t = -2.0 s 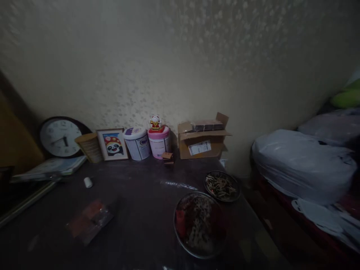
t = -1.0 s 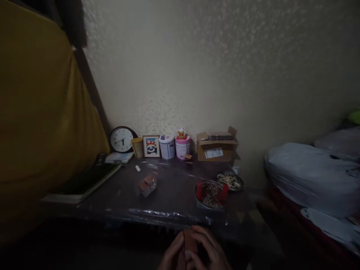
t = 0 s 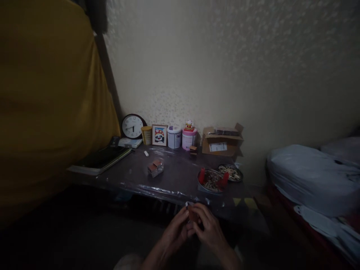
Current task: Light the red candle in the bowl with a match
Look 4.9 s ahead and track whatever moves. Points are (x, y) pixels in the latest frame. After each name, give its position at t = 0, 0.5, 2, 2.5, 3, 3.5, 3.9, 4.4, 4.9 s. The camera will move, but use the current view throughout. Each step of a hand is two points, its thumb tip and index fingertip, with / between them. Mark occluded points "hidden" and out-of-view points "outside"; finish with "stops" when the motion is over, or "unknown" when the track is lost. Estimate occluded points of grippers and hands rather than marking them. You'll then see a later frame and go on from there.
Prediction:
small brown matchbox: (192, 214) (189, 219) (191, 234) (192, 225) (193, 227) (187, 216) (187, 216) (187, 219) (193, 210)
left hand: (188, 212)/(193, 208) (188, 215)/(195, 212) (193, 231)/(200, 225) (192, 219)/(194, 213) (194, 221)/(197, 215) (186, 208)/(188, 206) (185, 208)/(185, 206) (185, 208)/(186, 212) (189, 210)/(191, 204)
right hand: (197, 222)/(191, 211) (198, 213)/(195, 217) (200, 233)/(199, 235) (203, 220)/(198, 221) (196, 219)/(194, 223) (196, 214)/(195, 210) (189, 230)/(189, 207) (191, 231)/(188, 211) (195, 215)/(195, 207)

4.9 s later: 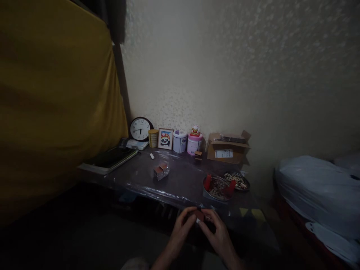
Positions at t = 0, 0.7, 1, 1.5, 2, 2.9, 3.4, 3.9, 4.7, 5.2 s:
small brown matchbox: (198, 216) (195, 214) (196, 214) (199, 216) (198, 214) (172, 225) (174, 226) stops
wooden match: hidden (204, 209) (204, 210) (206, 213) (220, 209) (227, 190) (220, 182) (216, 177) (213, 175) (213, 175)
left hand: (194, 216)/(196, 210) (192, 213)/(193, 210) (194, 213)/(194, 211) (195, 216)/(196, 214) (194, 214)/(196, 212) (171, 225)/(172, 224) stops
right hand: (200, 221)/(200, 214) (212, 210)/(209, 207) (210, 210)/(206, 208) (212, 217)/(208, 215) (224, 214)/(218, 211) (233, 192)/(231, 191) (225, 186)/(225, 186) (220, 180)/(219, 180) (217, 178)/(216, 178) (217, 177)/(216, 177)

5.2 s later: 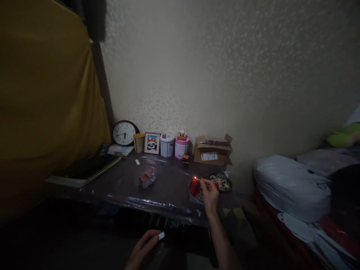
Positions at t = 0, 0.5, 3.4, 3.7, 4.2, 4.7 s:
small brown matchbox: (161, 236) (161, 236) (173, 232) (188, 224) (184, 229) (184, 227)
left hand: (157, 235)/(159, 235) (157, 234)/(159, 235) (171, 231)/(172, 230) (188, 227)/(187, 221) (186, 232)/(185, 225) (183, 229)/(183, 222)
right hand: (202, 181)/(201, 181) (202, 180)/(202, 181) (213, 204)/(210, 208) (190, 229)/(189, 227) (187, 235)/(185, 228) (186, 234)/(184, 226)

